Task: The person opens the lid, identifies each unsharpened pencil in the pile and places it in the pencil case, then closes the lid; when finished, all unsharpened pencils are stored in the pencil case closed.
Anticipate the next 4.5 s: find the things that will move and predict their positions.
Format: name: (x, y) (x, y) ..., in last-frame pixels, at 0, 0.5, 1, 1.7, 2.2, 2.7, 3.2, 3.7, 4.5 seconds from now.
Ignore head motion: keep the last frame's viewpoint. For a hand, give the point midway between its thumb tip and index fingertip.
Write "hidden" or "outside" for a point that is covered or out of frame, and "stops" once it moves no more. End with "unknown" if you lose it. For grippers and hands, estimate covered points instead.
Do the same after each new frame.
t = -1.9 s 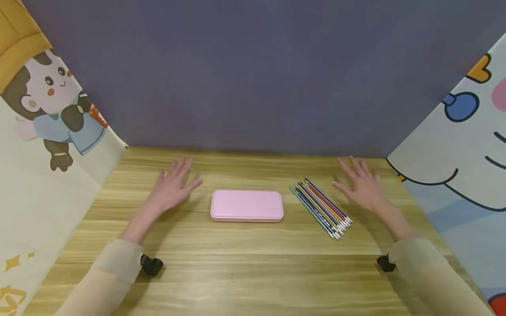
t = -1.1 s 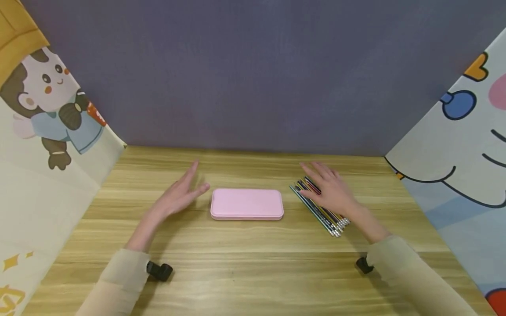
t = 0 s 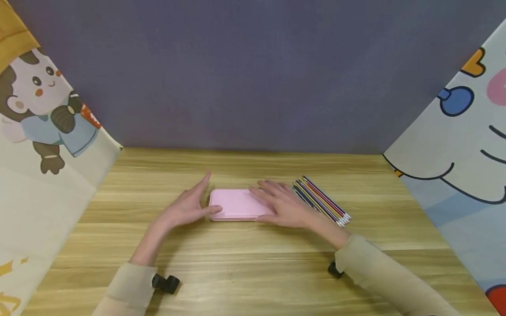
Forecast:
left hand: (215, 190) (220, 205) stops
right hand: (255, 205) (248, 210) stops

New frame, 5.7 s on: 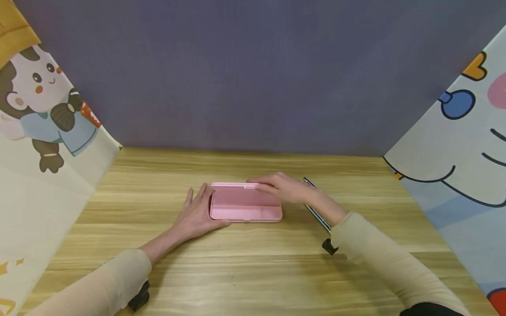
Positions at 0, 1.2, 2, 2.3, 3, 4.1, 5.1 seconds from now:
right hand: (252, 186) (280, 167) (311, 172) (323, 176) (333, 190) (326, 194) (328, 193)

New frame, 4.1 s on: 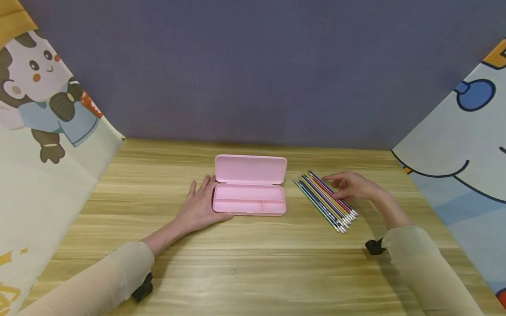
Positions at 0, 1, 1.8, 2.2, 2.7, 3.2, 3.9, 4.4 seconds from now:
dark blue unsharpened pencil: (334, 191) (335, 190) (335, 175) (333, 163) (321, 157) (295, 155) (264, 170) (252, 181)
right hand: (331, 188) (333, 188) (339, 171) (337, 161) (327, 154) (299, 154) (266, 170) (257, 183)

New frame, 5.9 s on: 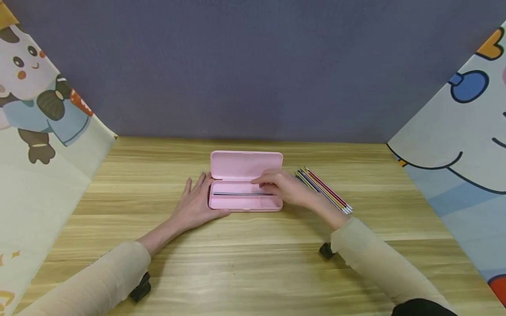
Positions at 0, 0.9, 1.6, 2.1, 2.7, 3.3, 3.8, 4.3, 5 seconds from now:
right hand: (259, 187) (307, 172) (325, 184) (327, 187) (326, 188) stops

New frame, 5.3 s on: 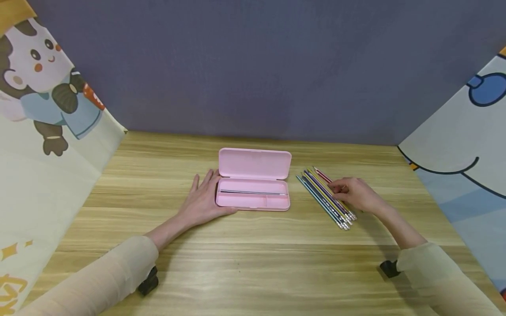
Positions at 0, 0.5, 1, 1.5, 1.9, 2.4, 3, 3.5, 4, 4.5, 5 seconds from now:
yellow unsharpened pencil: (334, 193) (336, 193) (337, 186) (340, 162) (333, 144) (294, 151) (260, 172) (250, 184) (253, 190) stops
right hand: (334, 192) (336, 191) (340, 184) (344, 159) (338, 143) (298, 150) (263, 171) (254, 184) (256, 191) (265, 188) (295, 165)

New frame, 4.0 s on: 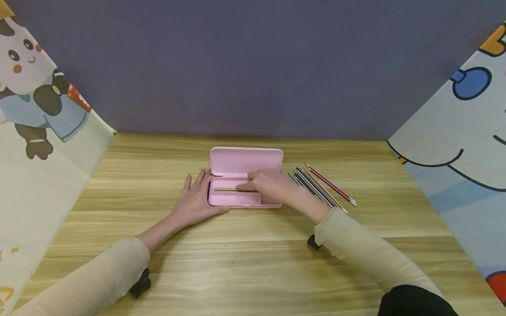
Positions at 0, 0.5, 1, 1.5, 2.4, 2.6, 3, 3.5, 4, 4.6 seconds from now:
right hand: (248, 189) (257, 186) (286, 162) (304, 163) (316, 178) (317, 179) (320, 183) (320, 187) (320, 188) (324, 186)

